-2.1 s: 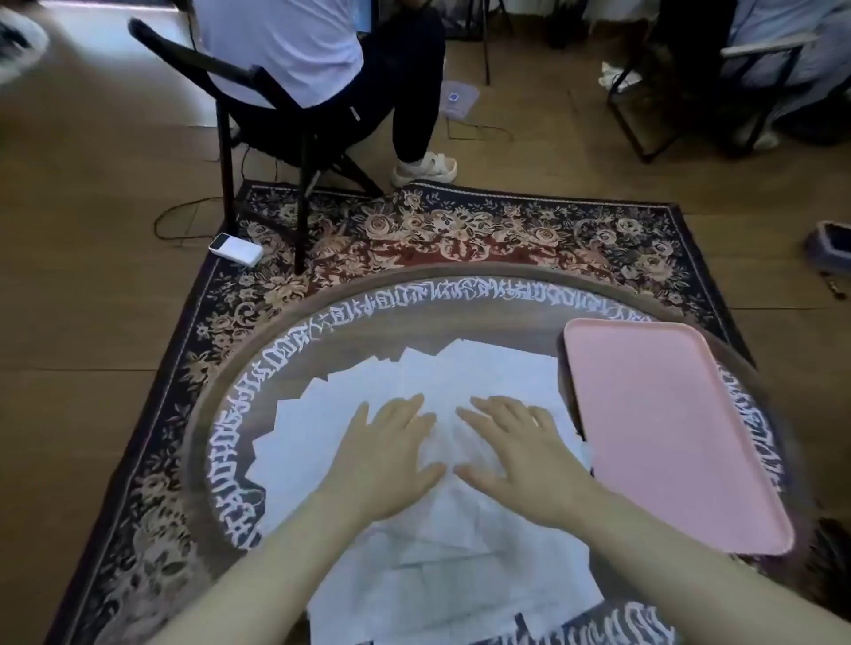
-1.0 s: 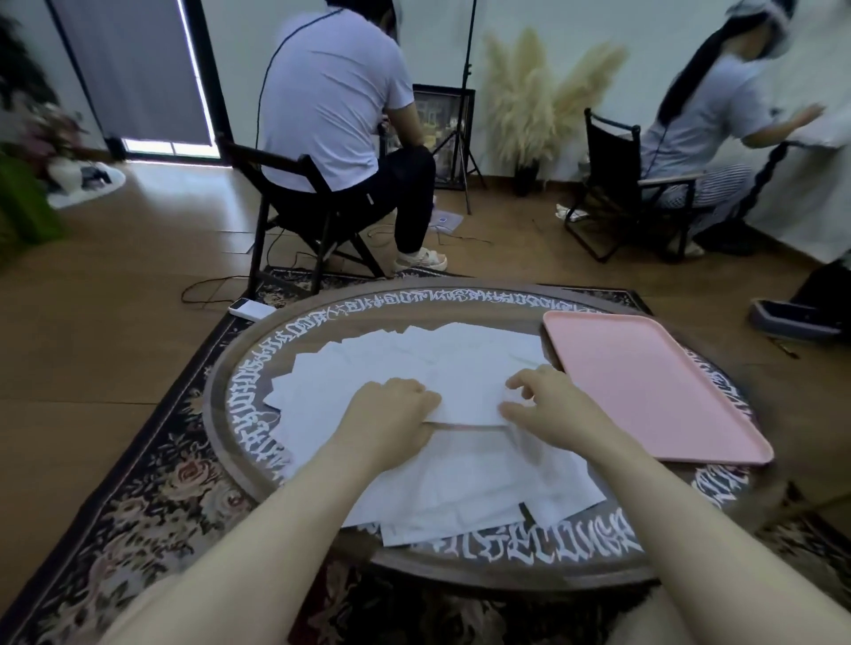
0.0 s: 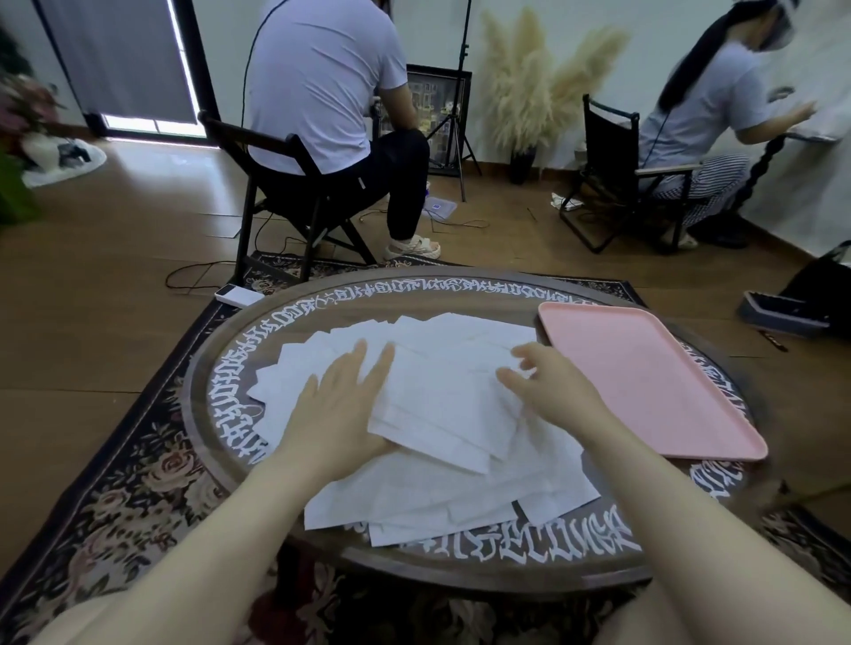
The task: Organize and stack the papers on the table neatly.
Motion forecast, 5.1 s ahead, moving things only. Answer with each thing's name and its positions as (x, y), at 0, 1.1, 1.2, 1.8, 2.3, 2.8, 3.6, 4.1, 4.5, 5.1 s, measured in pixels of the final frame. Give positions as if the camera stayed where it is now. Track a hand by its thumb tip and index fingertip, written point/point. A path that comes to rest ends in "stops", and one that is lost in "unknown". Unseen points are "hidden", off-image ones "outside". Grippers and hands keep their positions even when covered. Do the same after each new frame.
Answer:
bunch of white paper tissues: (448, 403) (477, 422) (476, 422) (472, 411) (500, 348) (501, 334) (473, 384) (476, 335) (462, 328) (485, 327)
left hand: (405, 431)/(388, 336) (429, 471)/(422, 377) (429, 469)/(422, 378) (419, 451)/(410, 366) (419, 408)/(380, 352) (436, 279)/(462, 296) (446, 347)/(445, 362) (454, 323)/(448, 312) (436, 318)/(432, 305) (439, 309)/(423, 228)
right hand: (498, 368)/(509, 353) (502, 391)/(523, 409) (493, 389)/(506, 409) (465, 412)/(472, 403) (526, 341)/(526, 347) (533, 317)/(534, 322) (473, 377)/(472, 363) (489, 322)/(488, 316) (505, 309)/(505, 288) (504, 321)/(518, 257)

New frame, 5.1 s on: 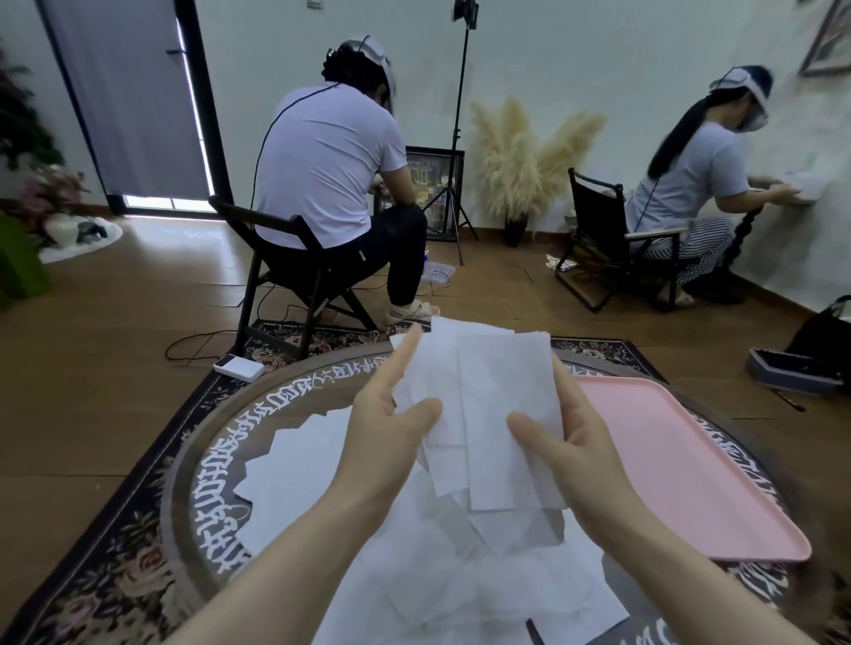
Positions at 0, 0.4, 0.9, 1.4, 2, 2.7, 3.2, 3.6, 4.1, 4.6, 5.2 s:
bunch of white paper tissues: (487, 423) (487, 454) (509, 440) (514, 441) (516, 439) (514, 440) (514, 442) (501, 433) (494, 454) (518, 434) (516, 437)
left hand: (437, 403)/(419, 321) (453, 390)/(464, 392) (466, 397)/(482, 393) (485, 416)/(489, 381) (491, 419)/(501, 386) (483, 402)/(502, 393) (491, 411)/(503, 393) (476, 407)/(489, 387) (468, 421)/(486, 409) (463, 414)/(443, 344) (477, 453)/(484, 450)
right hand: (506, 415)/(517, 347) (499, 427)/(492, 414) (522, 393)/(506, 388) (516, 388)/(513, 379) (515, 383)/(517, 381) (510, 386)/(514, 384) (512, 386)/(515, 383) (522, 374)/(530, 362) (498, 429)/(489, 399) (528, 395)/(524, 391) (540, 389)/(541, 379)

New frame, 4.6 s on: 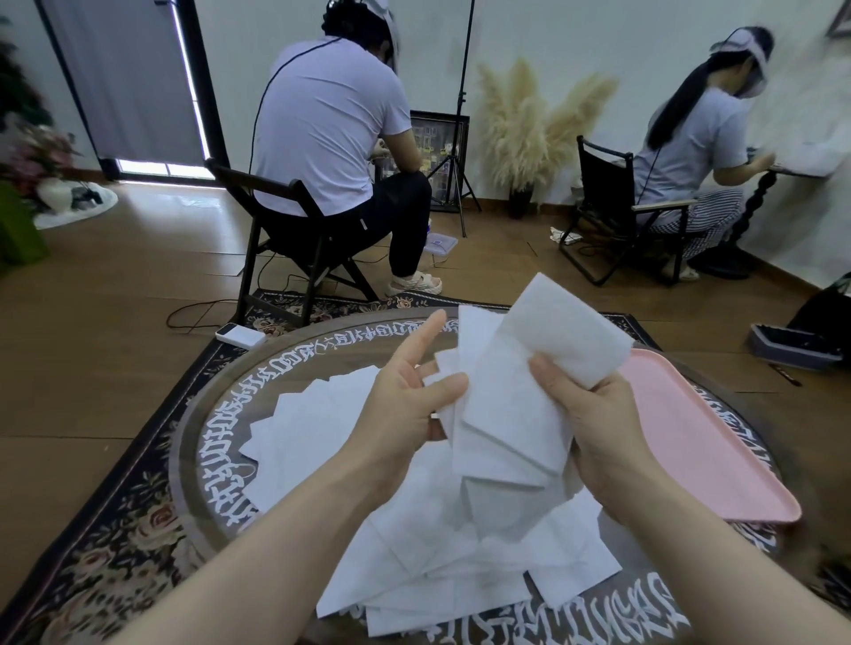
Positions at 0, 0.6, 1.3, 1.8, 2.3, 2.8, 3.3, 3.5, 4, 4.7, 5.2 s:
bunch of white paper tissues: (521, 396) (519, 400) (504, 406) (519, 400) (497, 426) (502, 423) (493, 441) (492, 428) (489, 409) (493, 381) (497, 375)
left hand: (468, 376)/(448, 307) (480, 415)/(487, 412) (452, 384)/(479, 374) (446, 359)/(470, 373) (444, 370)/(478, 378) (461, 370)/(485, 381) (479, 393)/(499, 400) (466, 379)/(484, 376) (464, 367)/(441, 310) (419, 352)/(425, 341) (355, 331)/(373, 350)
right hand: (532, 359)/(528, 355) (545, 354)/(545, 344) (520, 373)/(513, 360) (550, 363)/(527, 359) (492, 384)/(486, 384) (495, 379)/(489, 387) (489, 401)/(503, 381) (510, 402)/(502, 368) (515, 391)/(503, 362) (560, 365)/(536, 342) (579, 348)/(537, 334)

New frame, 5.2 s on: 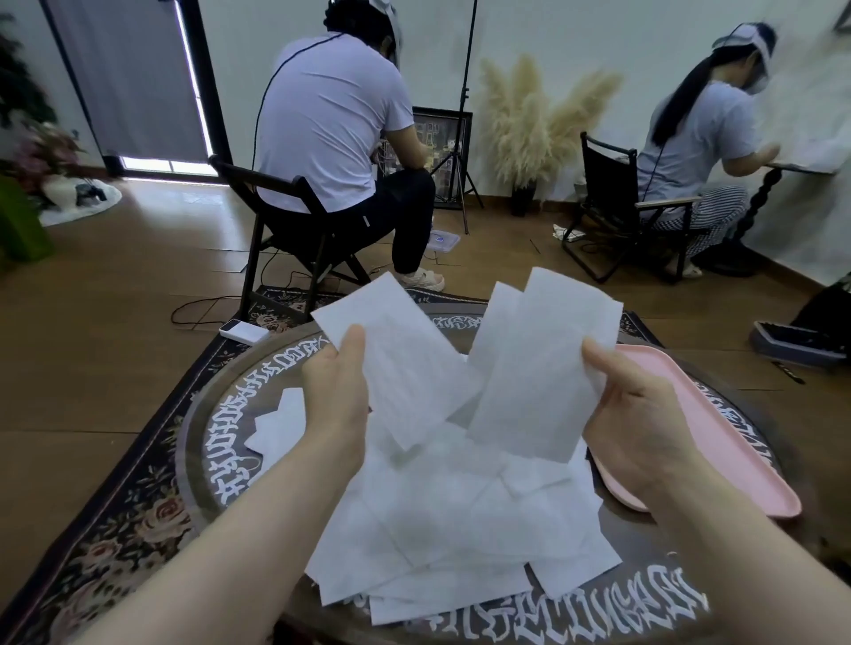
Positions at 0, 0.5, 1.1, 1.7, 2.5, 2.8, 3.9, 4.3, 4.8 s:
bunch of white paper tissues: (499, 370) (501, 403) (509, 391) (505, 399) (497, 416) (496, 415) (509, 410) stops
left hand: (358, 326)/(376, 345) (424, 341)/(432, 380) (456, 361)/(461, 369) (436, 357)/(445, 368) (460, 363)/(470, 378) (472, 369)/(477, 372) (459, 353)/(488, 376) (465, 363)/(493, 374) (476, 370)/(497, 372)
right hand: (580, 343)/(539, 329) (555, 352)/(518, 340) (573, 343)/(562, 327) (562, 354)/(539, 332) (519, 375)/(507, 362) (517, 374)/(515, 361) (527, 373)/(510, 364) (520, 374)/(505, 367) (515, 375)/(502, 367)

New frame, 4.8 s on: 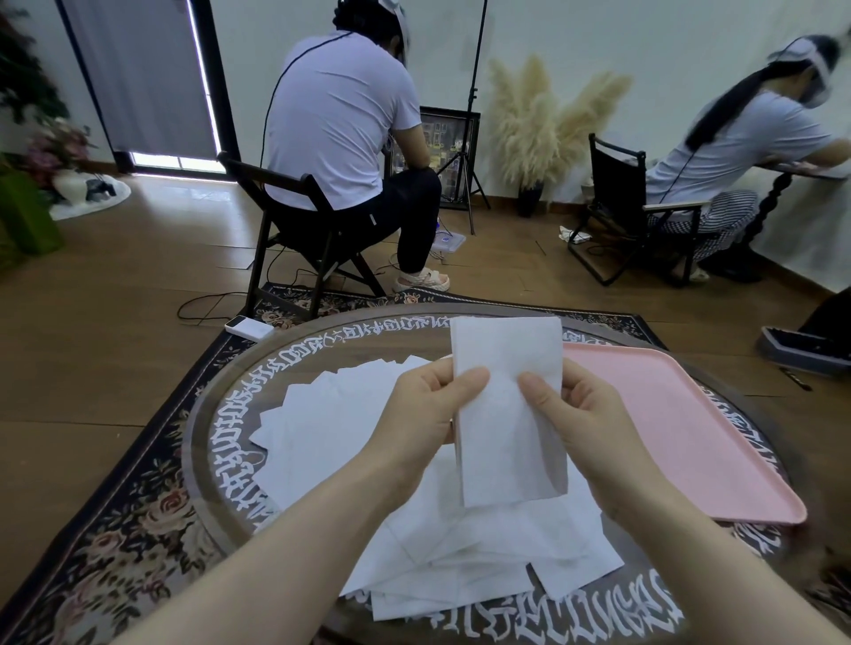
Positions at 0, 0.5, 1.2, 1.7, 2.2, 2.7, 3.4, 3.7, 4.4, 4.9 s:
bunch of white paper tissues: (509, 410) (502, 430) (508, 399) (532, 398) (548, 374) (517, 411) (519, 412) (511, 416) (475, 395) (447, 433)
left hand: (482, 369)/(503, 372) (486, 388)/(508, 398) (450, 365)/(403, 275) (447, 347)/(461, 315) (428, 366)/(383, 297) (463, 361)/(491, 361) (479, 369)/(507, 364) (480, 370)/(496, 362) (432, 384)/(429, 358) (406, 445)/(418, 424)
right hand: (520, 375)/(508, 366) (516, 395)/(528, 376) (547, 381)/(518, 366) (552, 371)/(528, 362) (590, 348)/(567, 332) (534, 384)/(513, 362) (527, 385)/(513, 369) (518, 391)/(504, 374) (499, 436)/(509, 437) (487, 463)/(491, 451)

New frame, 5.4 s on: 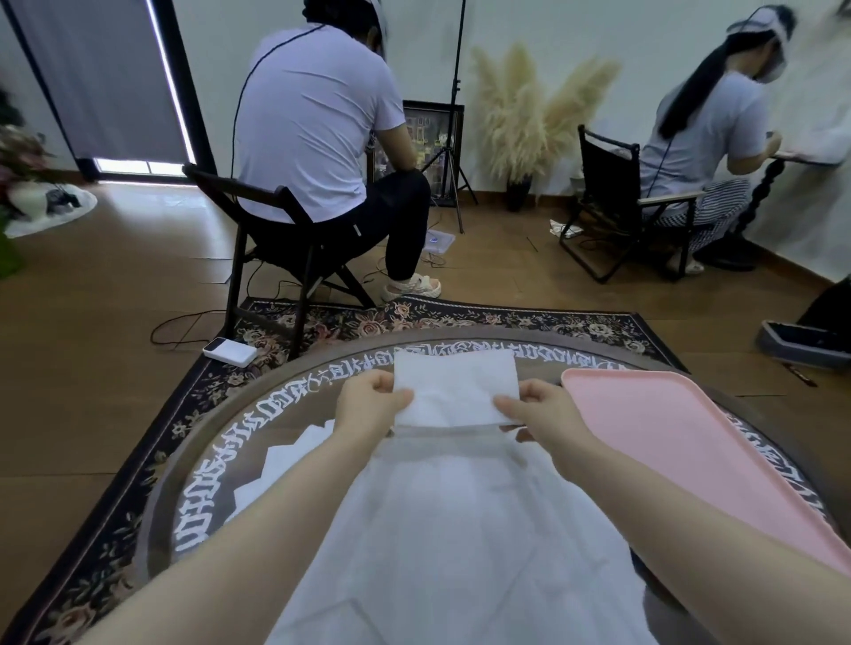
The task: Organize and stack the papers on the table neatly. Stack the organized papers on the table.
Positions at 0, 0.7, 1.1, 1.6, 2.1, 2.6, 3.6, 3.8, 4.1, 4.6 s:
bunch of white paper tissues: (456, 390) (460, 353) stops
bunch of white paper tissues: hidden hidden hidden (492, 455) (492, 492) (494, 578) (496, 500) (498, 501) (496, 504) (508, 510)
left hand: (407, 393)/(406, 396) (417, 354)/(415, 341) (469, 493)/(455, 432) (427, 411)/(431, 422) (439, 586)/(459, 550) (449, 601)/(437, 500) (446, 588)/(438, 486) (445, 583)/(433, 480) (447, 582)/(408, 472) (442, 588)/(407, 482)
right hand: (494, 399)/(502, 403) (499, 366)/(509, 367) (500, 383)/(522, 391) (552, 471)/(540, 436) (578, 429)/(566, 436) (500, 581)/(494, 543) (513, 481)/(508, 467) (505, 487)/(508, 479) (505, 484)/(511, 481) (500, 485)/(504, 468)

